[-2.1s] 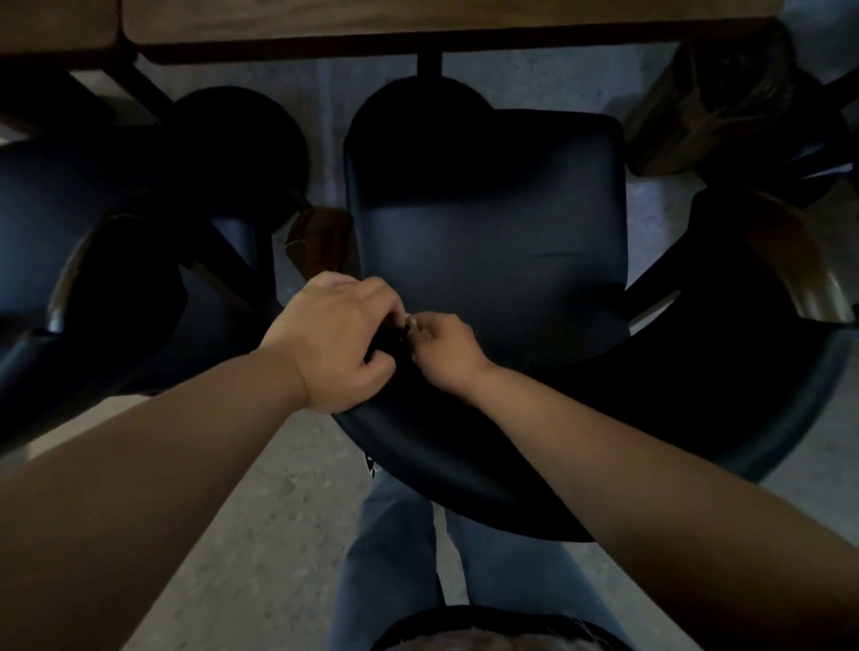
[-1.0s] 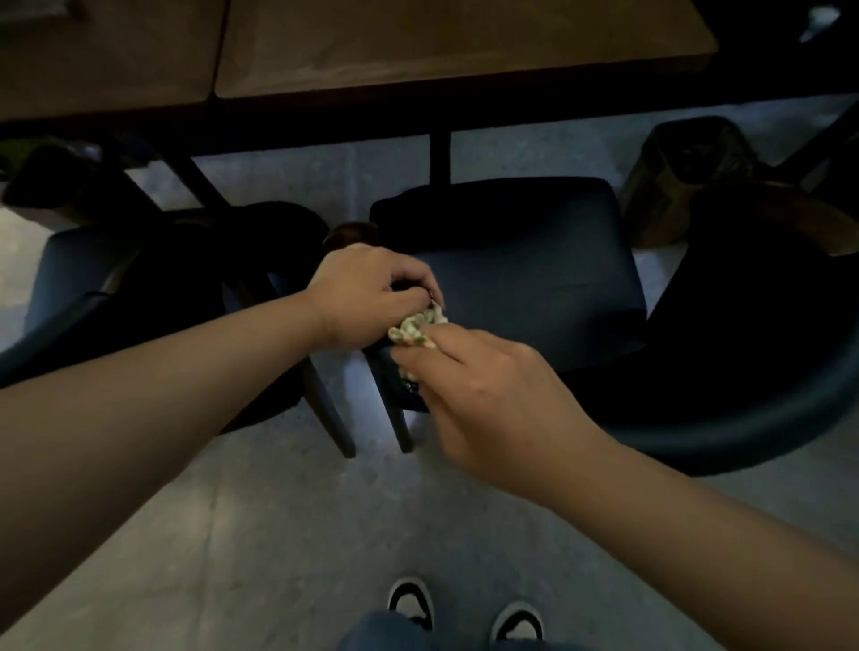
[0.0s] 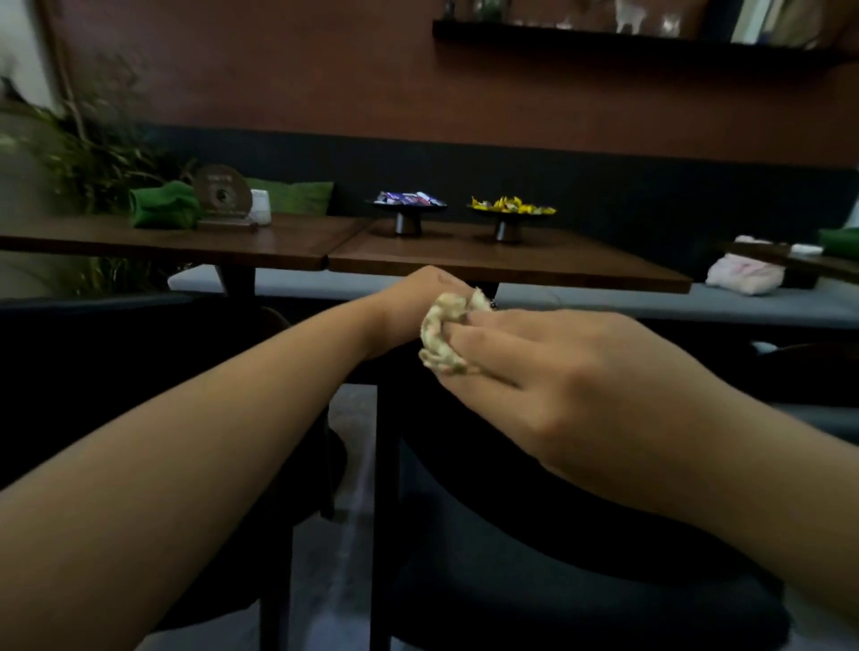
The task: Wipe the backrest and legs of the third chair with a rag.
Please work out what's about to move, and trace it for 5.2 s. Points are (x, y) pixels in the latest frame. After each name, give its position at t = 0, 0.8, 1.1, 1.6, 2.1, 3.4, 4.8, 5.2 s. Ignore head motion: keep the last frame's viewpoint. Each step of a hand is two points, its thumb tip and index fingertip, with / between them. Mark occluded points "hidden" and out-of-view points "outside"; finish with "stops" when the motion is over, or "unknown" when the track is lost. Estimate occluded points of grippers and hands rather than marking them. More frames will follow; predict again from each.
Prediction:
green and cream checkered rag: (446, 326) (380, 348) (405, 320) (411, 453) (422, 369) (468, 400) outside outside
left hand: (470, 308)/(471, 331) (439, 306)/(426, 324) (430, 310)/(420, 328) (438, 304)/(438, 330) (438, 315)/(444, 323) (446, 316)/(454, 335) outside unknown
right hand: (493, 368)/(459, 355) (397, 413)/(391, 387) (413, 383)/(416, 347) (440, 523)/(434, 505) (441, 423)/(432, 402) (488, 458)/(480, 445) outside outside

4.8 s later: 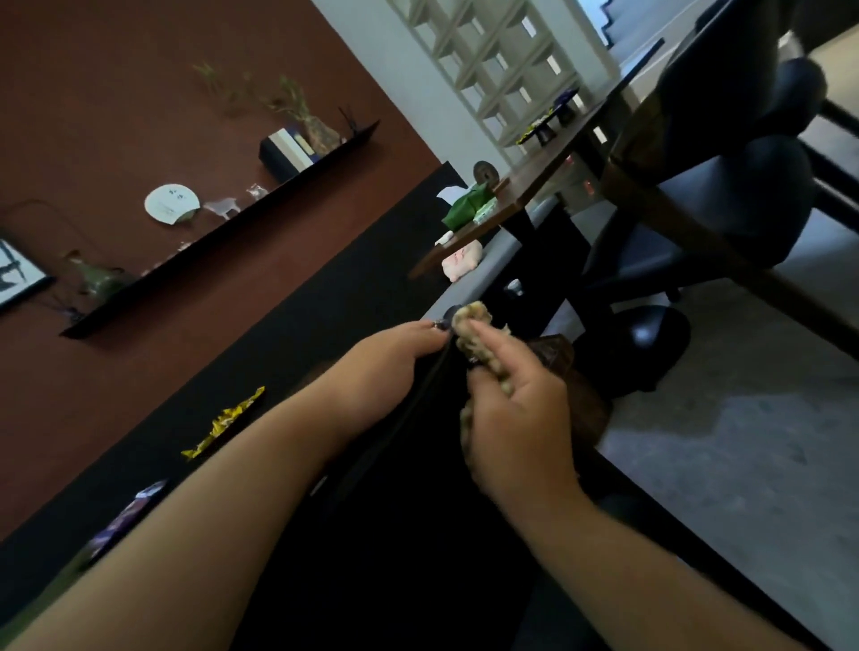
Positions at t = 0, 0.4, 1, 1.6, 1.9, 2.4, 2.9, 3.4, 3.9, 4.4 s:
green and cream checkered rag: (475, 338) (473, 306) (519, 388) (503, 351) (530, 414) (539, 503) (542, 569) outside outside (476, 397)
right hand: (472, 367)/(455, 313) (477, 307)/(460, 298) (520, 386)/(514, 385) (508, 352)/(489, 338) (513, 381)/(524, 415) (540, 452)/(521, 477) (543, 525)/(527, 541) outside outside (481, 424)/(476, 355)

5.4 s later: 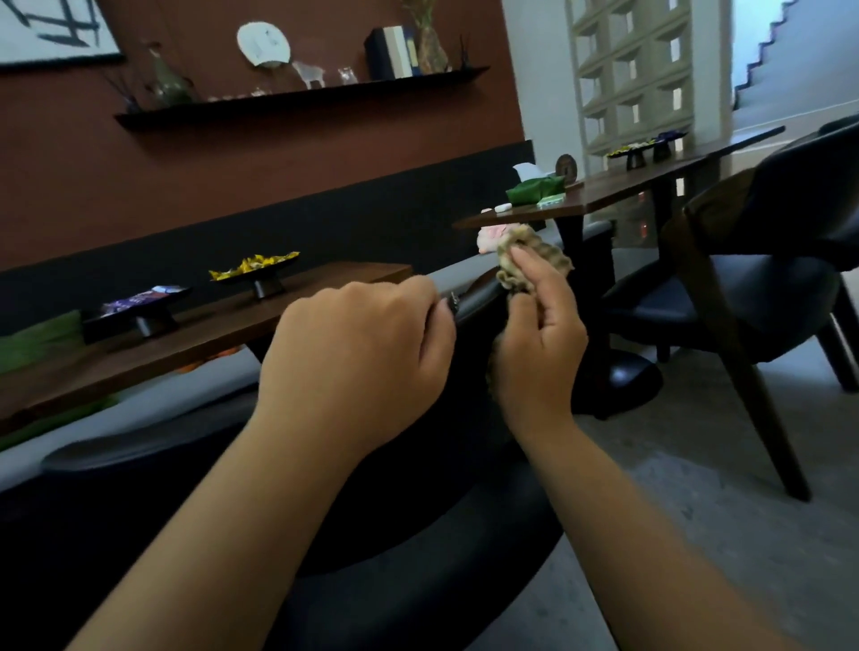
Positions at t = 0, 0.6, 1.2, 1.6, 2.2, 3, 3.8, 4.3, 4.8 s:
green and cream checkered rag: (523, 258) (454, 293) (296, 529) (295, 445) (425, 299) (562, 356) (469, 467) (533, 309) (433, 465)
left hand: (458, 287)/(432, 317) (216, 496)/(91, 508) (284, 560)/(292, 517) (301, 569)/(295, 518) (322, 566)/(284, 490) (342, 551)/(329, 485) (342, 551)/(344, 498) (333, 566)/(318, 508) (337, 557)/(334, 543)
right hand: (520, 292)/(511, 246) (443, 367)/(420, 324) (329, 558)/(309, 544) (315, 484)/(287, 475) (416, 361)/(397, 339) (570, 339)/(566, 318) (446, 476)/(491, 441) (535, 318)/(524, 297) (404, 512)/(464, 429)

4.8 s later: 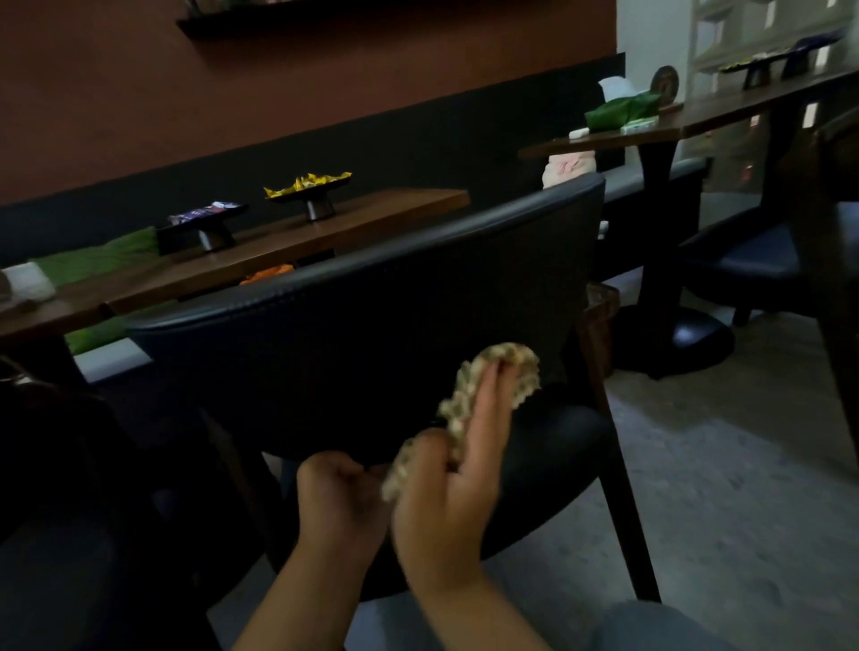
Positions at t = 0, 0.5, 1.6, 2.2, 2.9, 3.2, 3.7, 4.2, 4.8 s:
green and cream checkered rag: (470, 389) (602, 232) (252, 394) (303, 522) (418, 503) (514, 461) (603, 449) (524, 551) (382, 635)
left hand: (369, 467)/(365, 453) (359, 488)/(360, 417) (352, 512)/(360, 476) (295, 615)/(268, 584) (346, 640)/(334, 559) (353, 644)/(332, 564) (341, 640)/(298, 583) (293, 646)/(286, 594) (280, 648)/(301, 614)
right hand: (435, 432)/(506, 356) (603, 237)/(598, 199) (267, 443)/(223, 433) (298, 575)/(285, 536) (431, 551)/(407, 540) (532, 502)/(504, 485) (615, 429)/(597, 438) (545, 530)/(526, 526) (380, 608)/(370, 589)

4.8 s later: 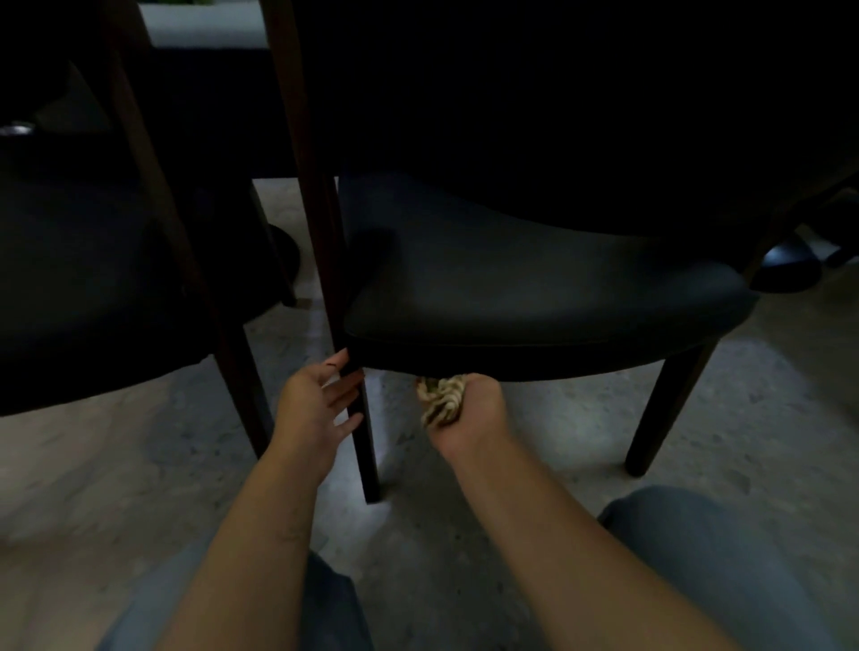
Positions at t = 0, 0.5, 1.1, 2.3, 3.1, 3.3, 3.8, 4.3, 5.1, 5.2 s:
green and cream checkered rag: (442, 399) (366, 305) (478, 367) (573, 352) (393, 271) (443, 279) (660, 281) (655, 255) (321, 251) (264, 195)
left hand: (332, 376)/(355, 354) (278, 355)/(350, 358) (348, 341)/(384, 354) (399, 341)/(401, 354) (390, 362)/(388, 379) (395, 344)/(391, 374) (397, 347)/(400, 362) (404, 341)/(407, 357) (397, 402)/(398, 364) (399, 395)/(400, 365)
right hand: (441, 377)/(441, 356) (366, 352)/(344, 323) (518, 408)/(490, 396) (593, 353)/(591, 358) (388, 325)/(376, 280) (454, 342)/(433, 304) (676, 351)/(659, 304) (653, 285)/(643, 263) (326, 295)/(312, 293) (267, 241)/(265, 236)

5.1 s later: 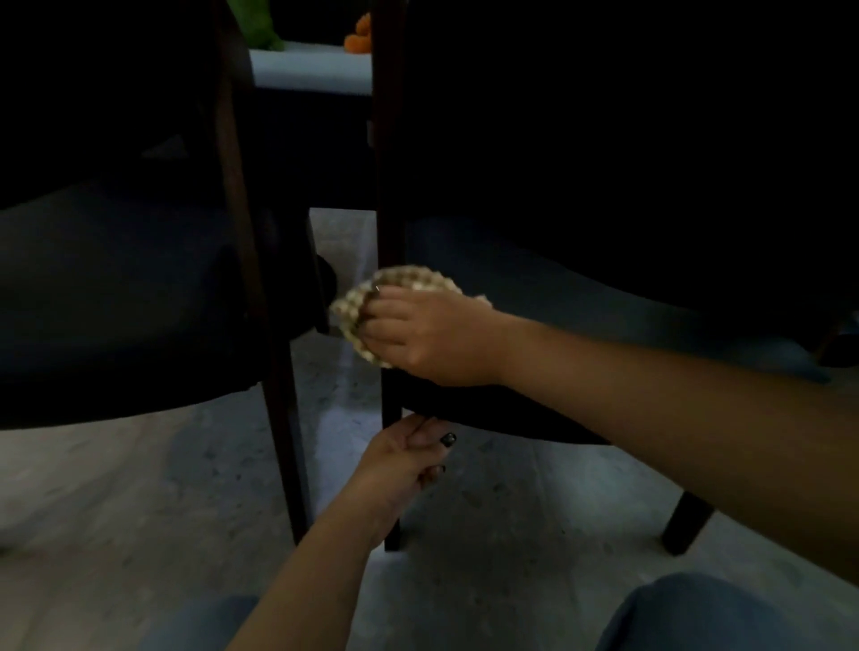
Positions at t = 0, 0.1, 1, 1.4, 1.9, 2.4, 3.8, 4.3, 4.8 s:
green and cream checkered rag: (389, 295) (348, 239) (479, 259) (425, 339) (636, 376) (849, 414) outside outside hidden
left hand: (444, 454)/(449, 413) (448, 446)/(451, 415) (470, 451)/(460, 394) (488, 450)/(473, 407) (475, 410)/(391, 370) (720, 369)/(737, 315) (709, 398)/(730, 373) outside unknown
right hand: (390, 339)/(374, 335) (345, 284)/(341, 278) (491, 224)/(470, 235) (417, 285)/(410, 308) (670, 400)/(637, 350) outside/(857, 410) outside outside unknown

